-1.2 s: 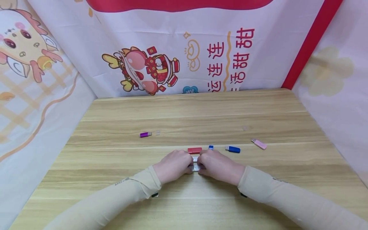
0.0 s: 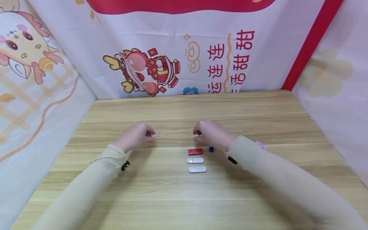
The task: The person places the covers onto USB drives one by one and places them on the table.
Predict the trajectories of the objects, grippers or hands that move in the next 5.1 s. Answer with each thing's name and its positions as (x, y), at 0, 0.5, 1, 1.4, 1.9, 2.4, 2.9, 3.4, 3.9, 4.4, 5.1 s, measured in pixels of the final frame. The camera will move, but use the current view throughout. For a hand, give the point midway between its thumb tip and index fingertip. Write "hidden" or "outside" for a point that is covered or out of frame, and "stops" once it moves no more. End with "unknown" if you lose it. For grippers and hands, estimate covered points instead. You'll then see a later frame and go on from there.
purple USB drive: (149, 135) (147, 135) (147, 135) (147, 135) (147, 134) (153, 135) (174, 136) (193, 142) (205, 148) (207, 151) (207, 154)
clear USB cap: (158, 135) (158, 135) (158, 135) (158, 135) (166, 131) (174, 128) (195, 131) (214, 138) (222, 146) (222, 150) (218, 153)
left hand: (153, 138) (145, 137) (146, 136) (145, 137) (146, 137) (151, 138) (172, 141) (190, 146) (201, 152) (203, 154) (204, 157)
right hand: (191, 138) (176, 131) (161, 133) (155, 135) (158, 133) (172, 129) (190, 133) (208, 141) (216, 148) (218, 151) (214, 154)

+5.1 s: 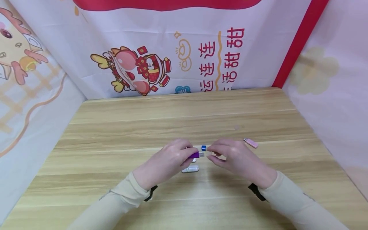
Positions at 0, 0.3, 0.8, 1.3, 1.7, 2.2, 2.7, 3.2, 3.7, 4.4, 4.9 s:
purple USB drive: (195, 155) (196, 156) (196, 156) (197, 157) (197, 158) (196, 158) (196, 159) (196, 160) (196, 161) (197, 165) (196, 171)
clear USB cap: (208, 153) (208, 154) (207, 155) (205, 156) (204, 157) (203, 157) (203, 158) (202, 159) (202, 160) (202, 164) (202, 171)
left hand: (194, 157) (195, 159) (195, 159) (195, 159) (196, 160) (195, 159) (195, 161) (194, 162) (193, 162) (194, 167) (194, 173)
right hand: (205, 154) (205, 155) (204, 156) (203, 157) (202, 157) (200, 158) (200, 160) (200, 161) (199, 162) (198, 166) (197, 173)

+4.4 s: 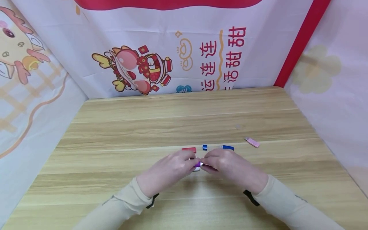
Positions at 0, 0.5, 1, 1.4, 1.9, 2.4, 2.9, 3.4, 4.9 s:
purple USB drive: (197, 164) (196, 171) (194, 178) (194, 180) stops
clear USB cap: (202, 164) (203, 171) (200, 177) hidden hidden hidden (198, 180) stops
left hand: (194, 167) (195, 173) (194, 176) (190, 180) (189, 181) (189, 182) (188, 182) (192, 164) (205, 148)
right hand: (199, 166) (197, 173) (196, 178) (195, 180) (194, 180) (194, 181) (196, 177) (209, 155) (221, 150)

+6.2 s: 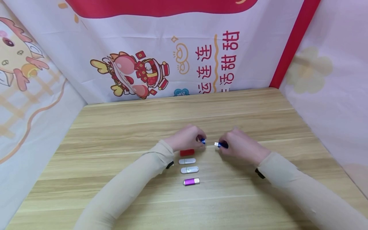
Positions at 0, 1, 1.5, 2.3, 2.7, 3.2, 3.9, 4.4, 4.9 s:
blue USB drive: (221, 145) (214, 136) (210, 141) (204, 148) (203, 150) (203, 151) (201, 152) (201, 153) (202, 155)
blue USB cap: (203, 141) (198, 137) (195, 142) (193, 148) (193, 151) (193, 152) (193, 151) (195, 153) (197, 155)
left hand: (202, 143) (198, 139) (195, 144) (193, 150) (193, 153) (193, 153) (195, 152) (195, 156) (197, 158)
right hand: (216, 148) (211, 139) (208, 144) (203, 150) (201, 153) (201, 154) (198, 154) (198, 156) (200, 157)

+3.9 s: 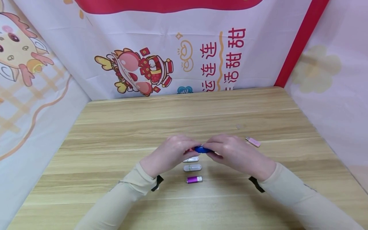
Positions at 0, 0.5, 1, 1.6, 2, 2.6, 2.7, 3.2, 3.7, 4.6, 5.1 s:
blue USB drive: (205, 150) (206, 152) (206, 154) (211, 148) (216, 142) (214, 146) (214, 147) (213, 149) stops
blue USB cap: (198, 149) (199, 151) (201, 153) (204, 147) (209, 142) (209, 147) (209, 148) (208, 150) stops
left hand: (199, 151) (199, 154) (201, 156) (203, 151) (208, 145) (205, 150) (205, 150) (205, 152) (204, 153) (205, 151) (212, 136)
right hand: (202, 152) (202, 154) (204, 155) (206, 150) (211, 145) (209, 149) (208, 150) (207, 152) (208, 152) (211, 149) (230, 133)

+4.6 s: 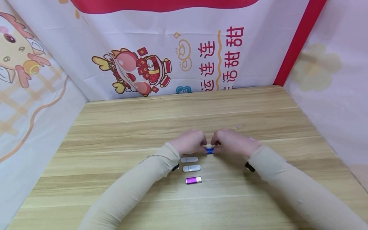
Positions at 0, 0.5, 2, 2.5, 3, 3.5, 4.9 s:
pink USB drive: (253, 141) (253, 141) (253, 139) (252, 138) (250, 130) (233, 132) (203, 144)
clear USB cap: (237, 127) hidden (240, 127) (240, 126) (225, 125) (209, 130) (186, 146)
left hand: (204, 151) (211, 136) (237, 127) (236, 127) (223, 128) (208, 133) (188, 149)
right hand: (209, 149) (229, 133) (250, 141) (251, 141) (247, 134) (231, 136) (204, 148)

